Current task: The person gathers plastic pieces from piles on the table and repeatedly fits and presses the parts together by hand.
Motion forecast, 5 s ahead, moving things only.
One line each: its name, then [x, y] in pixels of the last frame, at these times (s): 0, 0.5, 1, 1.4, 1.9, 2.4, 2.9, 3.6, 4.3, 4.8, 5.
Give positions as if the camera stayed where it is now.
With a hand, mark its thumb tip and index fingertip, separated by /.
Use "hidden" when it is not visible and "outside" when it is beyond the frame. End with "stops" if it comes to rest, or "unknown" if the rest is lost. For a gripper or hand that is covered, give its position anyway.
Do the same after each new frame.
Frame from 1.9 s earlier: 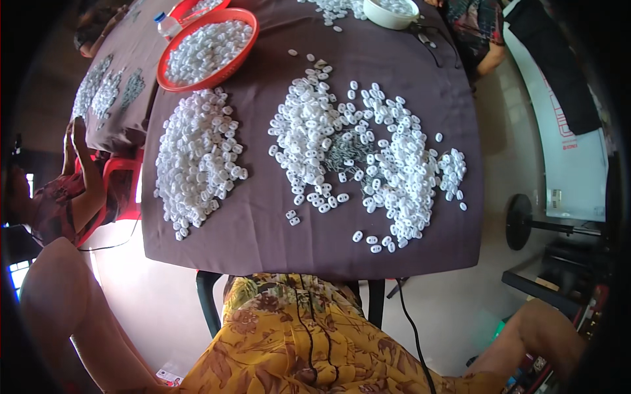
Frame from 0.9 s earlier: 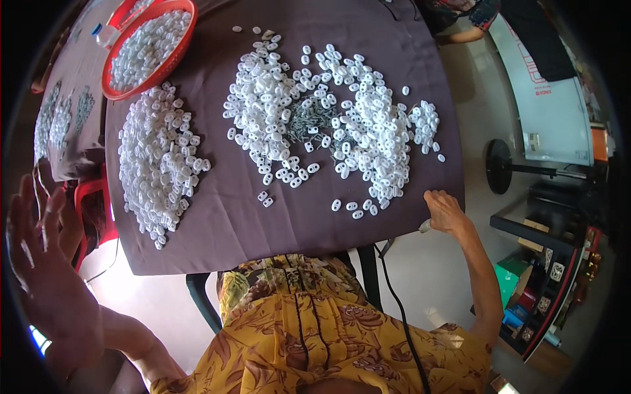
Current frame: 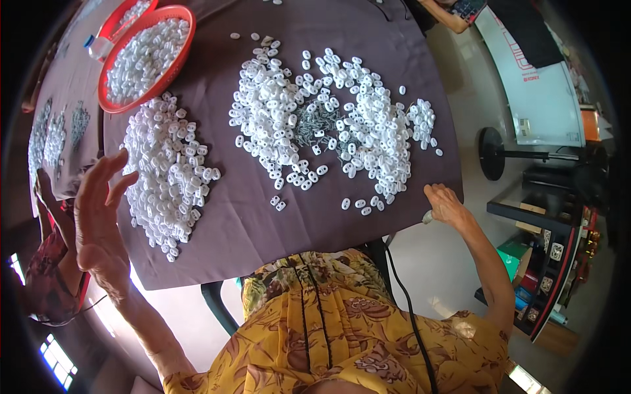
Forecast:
left hand: [80, 277]/[97, 159] [196, 275]/[209, 229] [302, 251]/[288, 223] [294, 249]/[283, 231] [287, 239]/[282, 225] [273, 238]/[270, 227] [270, 235]/[268, 226] [270, 236]/[267, 227] [268, 233]/[266, 225] stops
right hand: [436, 203]/[433, 197] [433, 202]/[430, 194] [433, 201]/[430, 194] [433, 202]/[430, 195] [432, 148]/[437, 126] [412, 136]/[409, 115] [418, 137]/[415, 122] [414, 136]/[414, 130] [422, 122]/[422, 108] [385, 128]/[396, 103] [365, 118]/[378, 92]

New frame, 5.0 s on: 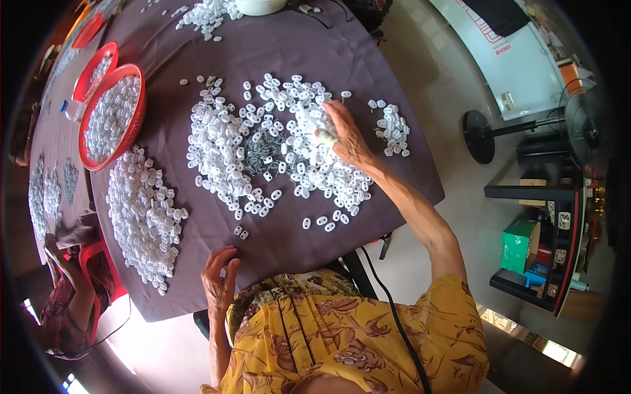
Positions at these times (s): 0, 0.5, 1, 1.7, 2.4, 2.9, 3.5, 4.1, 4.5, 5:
pile of white plastic pieces: [321, 144] [315, 140] [314, 145] [287, 129] [282, 128] stops
left hand: [237, 260]/[234, 252] [237, 260]/[234, 253] [329, 277]/[331, 262] [332, 205]/[335, 191] [325, 227]/[325, 212] [333, 246]/[336, 234] [306, 199]/[316, 183] [303, 238]/[308, 230] unknown
right hand: [317, 134]/[324, 104] [329, 103]/[328, 84] [353, 179]/[365, 149] [281, 136]/[289, 106] [353, 87]/[346, 81] [332, 96]/[320, 88] [293, 182]/[294, 150] [420, 161]/[415, 152] [416, 160]/[411, 151] [411, 167]/[407, 157]

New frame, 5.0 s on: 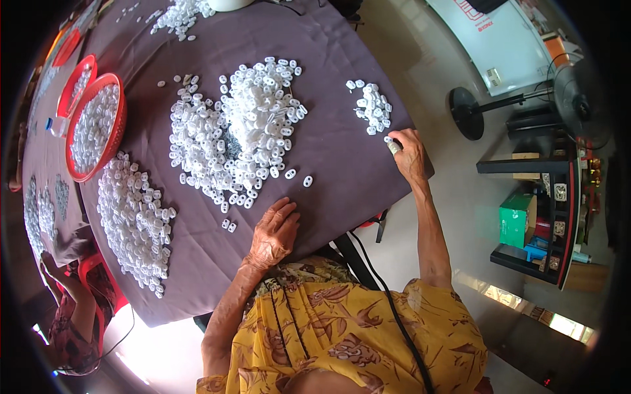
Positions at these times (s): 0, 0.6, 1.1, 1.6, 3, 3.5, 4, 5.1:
white oval plastic piece: [387, 139] [337, 149] [296, 170] [284, 173] [266, 107] [305, 61] [330, 52] [360, 82]
left hand: [293, 226]/[297, 215] [308, 191]/[309, 180] [297, 185]/[294, 171] [286, 186]/[284, 177] [259, 115]/[265, 112] [274, 173]/[276, 169] [259, 219]/[260, 214] [239, 237]/[239, 232]
right hand: [397, 144]/[392, 135] [348, 148]/[338, 141] [321, 177]/[296, 162] [308, 187]/[288, 164] [280, 113]/[274, 103] [308, 62]/[305, 67] [332, 52]/[330, 56] [368, 76]/[360, 71]

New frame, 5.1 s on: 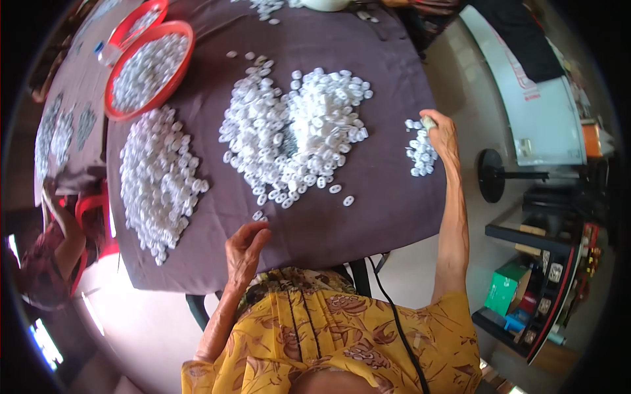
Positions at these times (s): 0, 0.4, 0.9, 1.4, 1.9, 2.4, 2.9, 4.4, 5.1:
pile of white plastic pieces: [324, 118] [322, 121] [324, 110] [327, 120] [313, 120] [308, 111] [302, 105] stops
pile of white plastic pieces: [253, 126] [253, 126] [253, 126] [254, 122] [262, 101] [269, 115] [263, 116] stops
left hand: [266, 232]/[267, 226] [273, 239]/[272, 230] [267, 228]/[265, 217] [265, 162]/[235, 139] [299, 126]/[271, 105] [301, 193]/[288, 156] [289, 196]/[277, 167] [305, 201]/[297, 179] [293, 218]/[288, 198]
right hand: [428, 122]/[422, 114] [329, 189]/[319, 179] [292, 169]/[280, 160] [340, 93]/[347, 71] [312, 90]/[315, 70] [317, 187]/[317, 152] [285, 139]/[280, 112] [325, 145]/[305, 135] [322, 166]/[307, 159]

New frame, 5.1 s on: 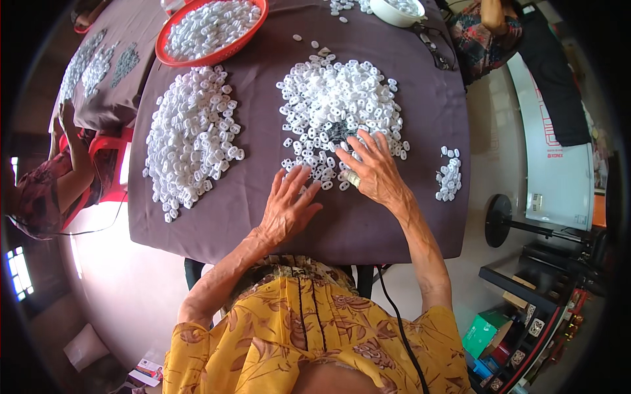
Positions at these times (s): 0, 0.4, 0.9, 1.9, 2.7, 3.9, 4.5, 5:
white oval plastic piece: hidden hidden hidden hidden [333, 154] [318, 160] [333, 154] [338, 150]
left hand: [316, 209]/[317, 189] [333, 181]/[333, 156] [334, 213]/[333, 201] [336, 209]/[335, 205] [330, 158]/[328, 158] [311, 157]/[316, 152] [333, 153]/[333, 156] [335, 147]/[336, 150]
right hand: [356, 167]/[344, 157] [361, 152]/[350, 144] [345, 139]/[345, 142] [352, 140]/[347, 141] [352, 142]/[351, 146] [343, 145]/[339, 145] [354, 150]/[343, 148] [349, 146]/[346, 139]

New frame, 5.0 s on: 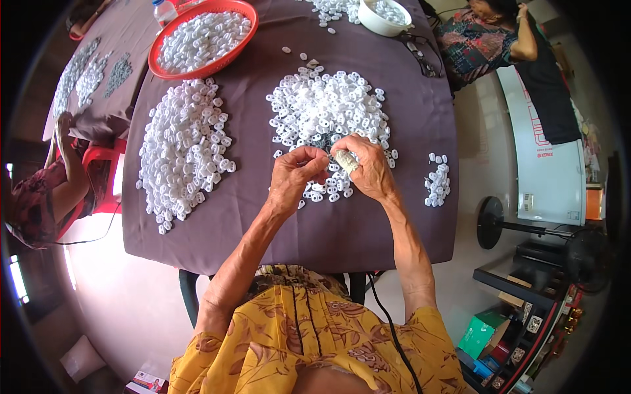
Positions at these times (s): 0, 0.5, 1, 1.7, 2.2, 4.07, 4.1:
right hand: [339, 156]/[336, 150] [342, 156]/[336, 149] [357, 163]/[344, 152] [354, 168]/[344, 157] [348, 165]/[346, 159] [344, 166]/[340, 158] [346, 166]/[340, 157]

